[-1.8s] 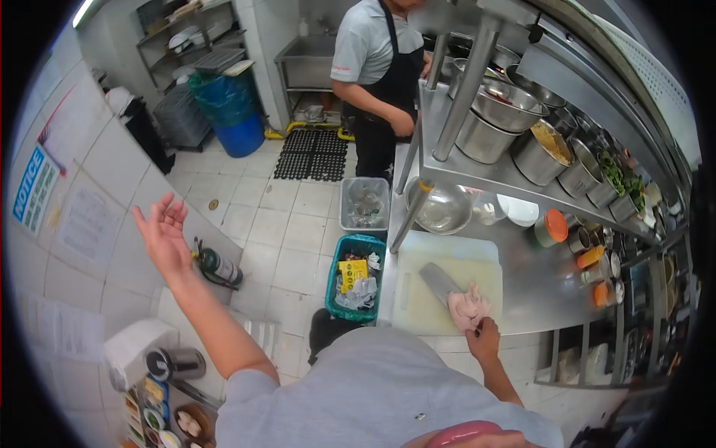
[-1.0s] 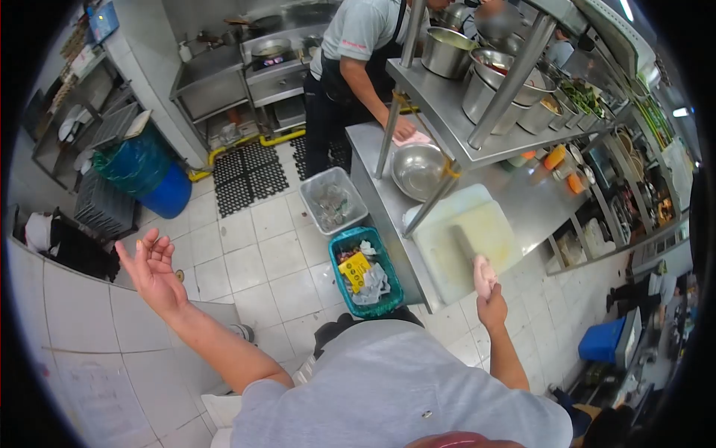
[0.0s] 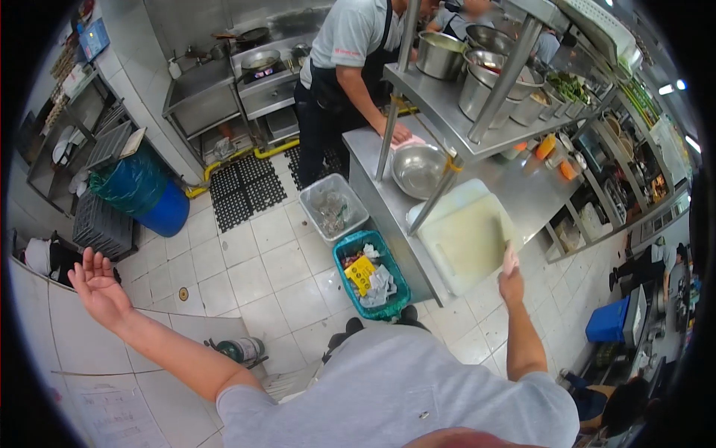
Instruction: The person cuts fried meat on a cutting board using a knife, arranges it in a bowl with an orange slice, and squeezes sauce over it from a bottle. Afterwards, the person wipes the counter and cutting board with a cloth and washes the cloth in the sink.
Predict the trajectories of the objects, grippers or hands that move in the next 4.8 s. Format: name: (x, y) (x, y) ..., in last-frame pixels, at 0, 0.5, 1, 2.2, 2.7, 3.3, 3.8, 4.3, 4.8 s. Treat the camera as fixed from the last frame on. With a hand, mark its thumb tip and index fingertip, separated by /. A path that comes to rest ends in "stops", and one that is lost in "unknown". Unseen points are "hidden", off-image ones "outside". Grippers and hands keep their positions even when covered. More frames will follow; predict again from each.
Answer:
steel cleaver: (501, 241) (500, 244) (469, 248) (473, 244) (468, 247) (466, 248) stops
pink cloth: (509, 259) (506, 269) (482, 275) (482, 270) (482, 271) (481, 274) stops
left hand: (79, 268)/(81, 256) (178, 272)/(181, 263) (339, 258)/(339, 255) (259, 265)/(261, 268) (305, 295)/(306, 296) (306, 286)/(304, 288) (312, 289)/(309, 291) (316, 282)/(313, 282) (322, 282)/(320, 283)
right hand: (502, 275)/(511, 271) (502, 283)/(506, 281) (473, 293)/(487, 285) (477, 287)/(486, 287) (475, 288)/(486, 289) (476, 294)/(485, 282) stops

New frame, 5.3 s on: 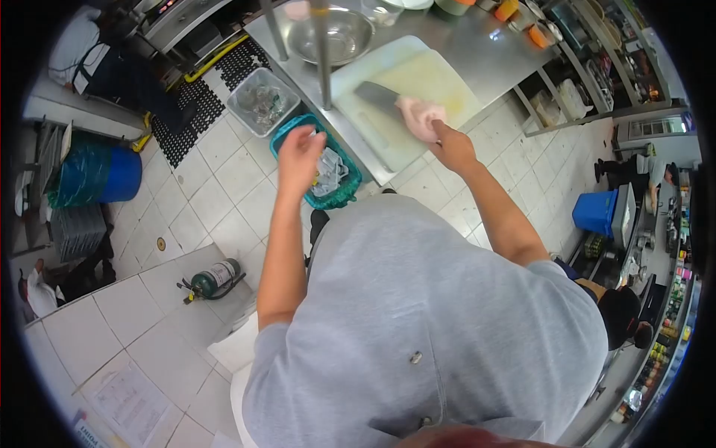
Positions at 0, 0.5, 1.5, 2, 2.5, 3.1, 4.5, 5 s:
steel cleaver: (389, 102) (401, 109) (482, 122) (436, 105) (489, 135) (487, 117) (480, 127) (475, 125)
pink cloth: (421, 116) (446, 124) (407, 97) (462, 122) (440, 72) (396, 107) (415, 65) (387, 130)
left hand: (322, 139)/(317, 133) (444, 123)/(441, 114) (403, 97)/(395, 88) (460, 124)/(455, 115) (438, 74)/(433, 65) (395, 117)/(391, 106) (415, 82)/(414, 68) (386, 141)/(377, 128)
right hand: (435, 145)/(436, 124) (447, 151)/(452, 127) (513, 143)/(502, 136) (471, 147)/(459, 147) (512, 160)/(500, 160) (502, 133)/(501, 139) (492, 145)/(491, 151) (489, 142)/(491, 149)

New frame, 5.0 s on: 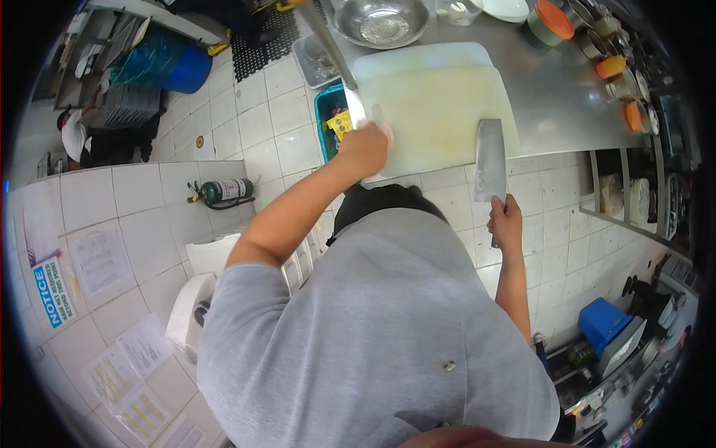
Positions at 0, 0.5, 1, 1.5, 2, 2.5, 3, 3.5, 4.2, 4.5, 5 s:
steel cleaver: (490, 170) (488, 173) (489, 171) (502, 166) (450, 148) (451, 133) (457, 126) (487, 145) (501, 167) (424, 133) (489, 178)
pink cloth: (381, 134) (333, 40) (343, 101) (325, 188) (311, 165) (298, 179) (313, 144) (388, 99) (400, 106) (418, 112) (421, 105)
left hand: (373, 145)/(374, 128) (345, 60)/(351, 49) (353, 130)/(359, 100) (327, 188)/(335, 184) (313, 153)/(317, 147) (295, 173)/(296, 161) (311, 133)/(314, 125) (391, 91)/(390, 78) (400, 99)/(403, 94) (414, 109)/(416, 98) (426, 126)/(431, 109)
right hand: (495, 197)/(494, 205) (489, 202)/(492, 209) (488, 203)/(490, 209) (513, 194)/(517, 200) (470, 177)/(477, 176) (471, 157)/(479, 160) (476, 150)/(485, 147) (500, 170)/(504, 173) (495, 188)/(497, 194) (428, 157)/(436, 165) (496, 204)/(497, 213)

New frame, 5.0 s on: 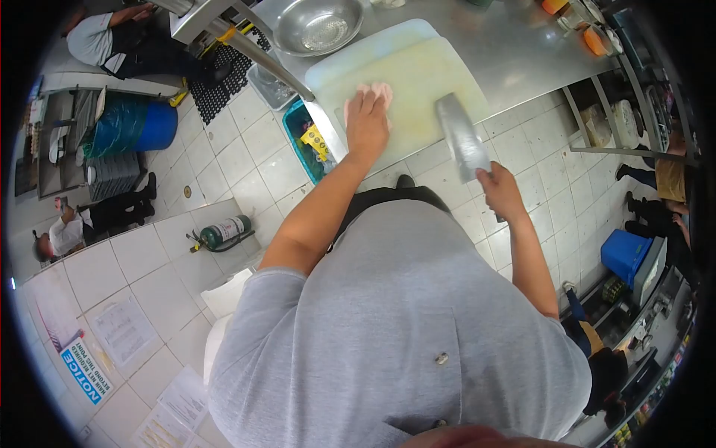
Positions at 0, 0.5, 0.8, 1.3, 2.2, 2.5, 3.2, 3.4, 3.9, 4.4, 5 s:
steel cleaver: (465, 146) (496, 144) (423, 122) (407, 140) (445, 98) (406, 88) (383, 96) stops
pink cloth: (376, 96) (384, 91) (378, 158) (378, 105) (369, 106) (334, 168) (350, 196) (316, 216) (313, 162) (295, 258) (282, 229)
left hand: (387, 115)/(386, 97) (382, 107)/(383, 94) (383, 153)/(388, 145) (372, 115)/(377, 106) (375, 124)/(376, 115) (333, 168)/(331, 171) (345, 206)/(350, 195) (322, 214)/(324, 206) (315, 173)/(316, 163) (305, 253)/(303, 255) (278, 215)/(276, 214)
right hand: (478, 170)/(482, 178) (506, 170)/(509, 179) (463, 166)/(444, 142) (442, 175)/(422, 154) (465, 145)/(456, 140) (440, 130)/(430, 109) (420, 145)/(416, 122) (449, 143)/(446, 128) (446, 188)/(440, 171) (458, 202)/(464, 192) (393, 207)/(395, 183)

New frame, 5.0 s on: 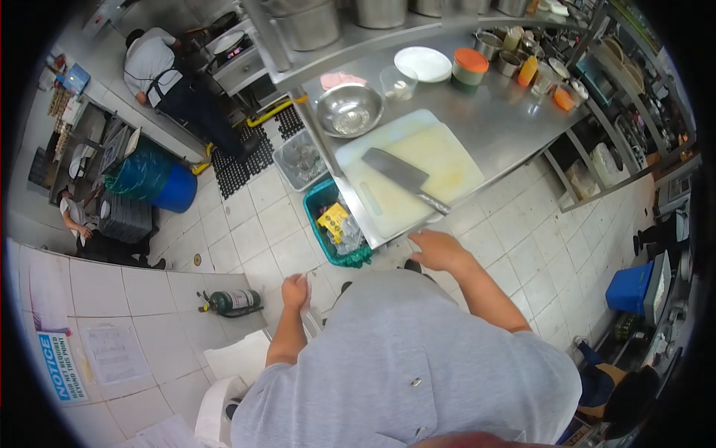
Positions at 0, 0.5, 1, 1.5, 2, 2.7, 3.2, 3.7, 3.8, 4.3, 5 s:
pink cloth: (305, 290) (267, 325) (276, 315) (286, 325) (250, 300) (222, 305) (195, 280) (188, 295) (181, 290) (183, 286) (101, 221)
left hand: (303, 276)/(300, 276) (259, 309)/(261, 310) (266, 306)/(270, 305) (271, 317)/(278, 314) (240, 292)/(246, 286) (213, 296)/(218, 295) (193, 267)/(195, 272) (190, 285)/(192, 290) (183, 283)/(186, 287) (185, 278)/(187, 281) (95, 222)/(115, 208)
right hand: (414, 257)/(415, 239) (370, 251)/(386, 234) (360, 252)/(375, 239) (305, 264)/(313, 254) (312, 242)/(316, 233) (298, 234)/(303, 234) (276, 251)/(282, 253) (263, 252)/(271, 252) (253, 244)/(262, 242) (260, 260)/(271, 264) (210, 167)/(211, 165)

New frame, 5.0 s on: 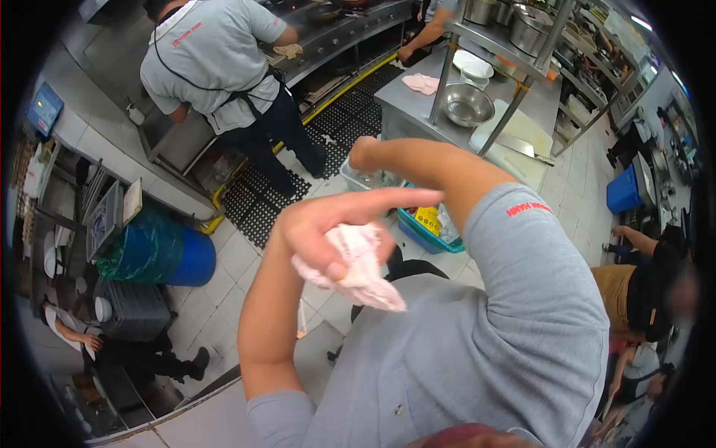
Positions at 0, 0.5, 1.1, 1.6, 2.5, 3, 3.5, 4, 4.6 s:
pink cloth: (352, 265) (382, 244) (320, 228) (331, 208) (147, 154) (230, 186) (234, 147) (238, 145) (235, 190)
left hand: (340, 276)/(426, 204) (379, 252)/(444, 193) (321, 217)/(329, 222) (333, 213)/(339, 211) (143, 151)/(155, 140) (235, 177)/(237, 175) (240, 149)/(238, 149) (241, 145)/(240, 151) (250, 185)/(250, 189)
right hand: (370, 168)/(366, 166) (373, 147)/(369, 144) (372, 164)/(372, 175) (352, 175)/(348, 197) (161, 100)/(156, 131) (261, 36)/(249, 57) (308, 10)/(287, 23) (317, 52)/(311, 50) (272, 32)/(272, 43)

